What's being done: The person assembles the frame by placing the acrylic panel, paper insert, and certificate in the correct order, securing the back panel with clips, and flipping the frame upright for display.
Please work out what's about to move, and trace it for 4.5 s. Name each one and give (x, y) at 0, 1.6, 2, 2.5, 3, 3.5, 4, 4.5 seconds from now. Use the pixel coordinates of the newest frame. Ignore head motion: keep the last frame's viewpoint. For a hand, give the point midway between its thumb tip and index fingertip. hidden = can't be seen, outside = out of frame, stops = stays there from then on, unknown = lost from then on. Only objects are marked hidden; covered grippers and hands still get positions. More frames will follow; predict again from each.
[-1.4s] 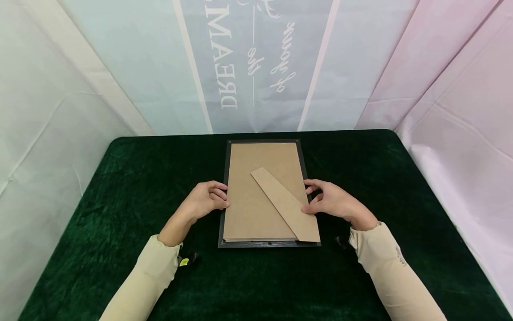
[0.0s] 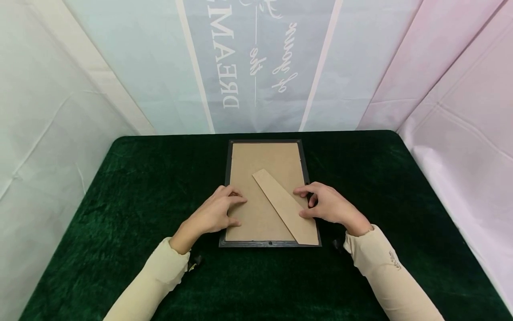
right hand: (302, 203) (306, 197) (308, 197) (304, 196) (292, 216) stops

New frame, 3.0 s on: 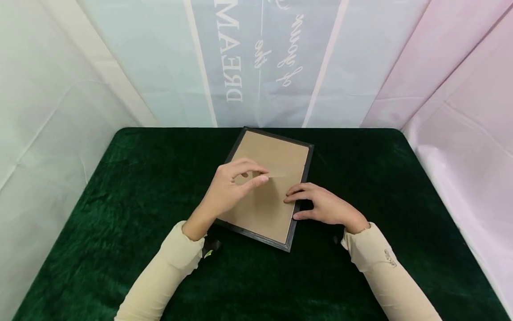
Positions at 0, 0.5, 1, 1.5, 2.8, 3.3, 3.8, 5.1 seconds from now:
left hand: (271, 177) (270, 176) (271, 178) (272, 179) (284, 235) (267, 202) (226, 172) (225, 189)
right hand: (294, 212) (293, 212) (294, 213) (294, 213) (308, 183) (309, 182) (307, 184) (307, 174)

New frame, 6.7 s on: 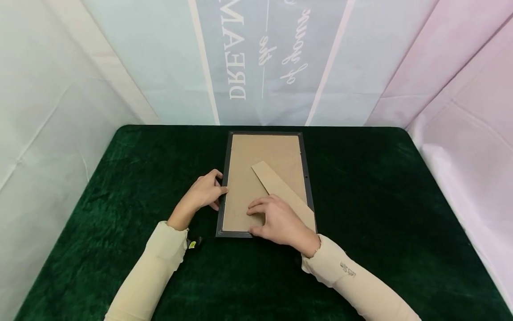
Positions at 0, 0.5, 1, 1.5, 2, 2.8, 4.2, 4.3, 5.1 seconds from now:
right hand: (251, 224) (251, 223) (251, 222) (251, 224) (251, 222) (234, 196) stops

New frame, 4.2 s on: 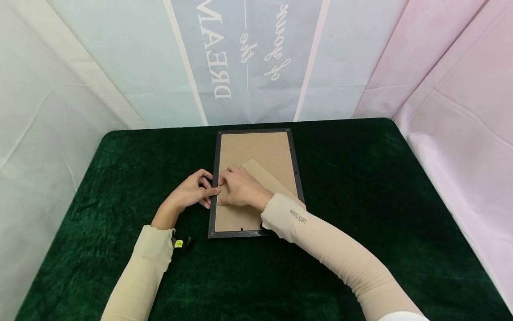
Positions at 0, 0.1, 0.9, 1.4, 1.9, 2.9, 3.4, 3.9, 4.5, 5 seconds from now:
right hand: (220, 195) (220, 195) (222, 195) (222, 195) (222, 195) (221, 196) (255, 162) (294, 145) (291, 145) (290, 144)

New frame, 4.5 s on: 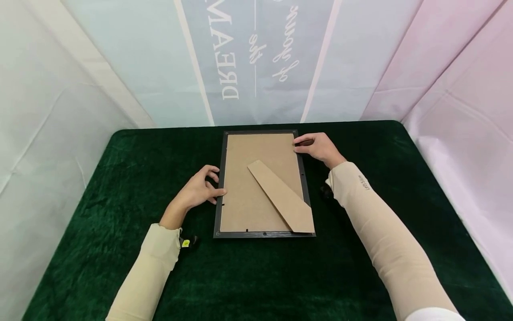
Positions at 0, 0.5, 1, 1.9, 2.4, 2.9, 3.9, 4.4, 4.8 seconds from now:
right hand: (298, 146) (297, 146) (269, 137) (228, 145) (228, 143) (229, 143) (242, 154) (288, 153) (302, 159)

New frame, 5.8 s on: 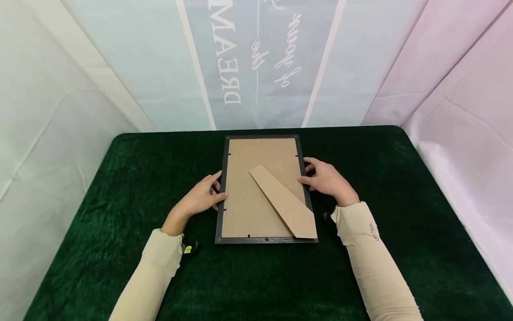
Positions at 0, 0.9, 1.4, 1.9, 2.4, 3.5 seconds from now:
black picture frame: (265, 185) (264, 186) (266, 183) (266, 182) (266, 179) (262, 169)
brown back panel with stand: (265, 185) (264, 186) (266, 183) (266, 182) (266, 179) (264, 170)
left hand: (227, 183) (227, 181) (227, 176) (227, 174) stops
right hand: (306, 168) (307, 168) (304, 168) (281, 193) (283, 191) (284, 181)

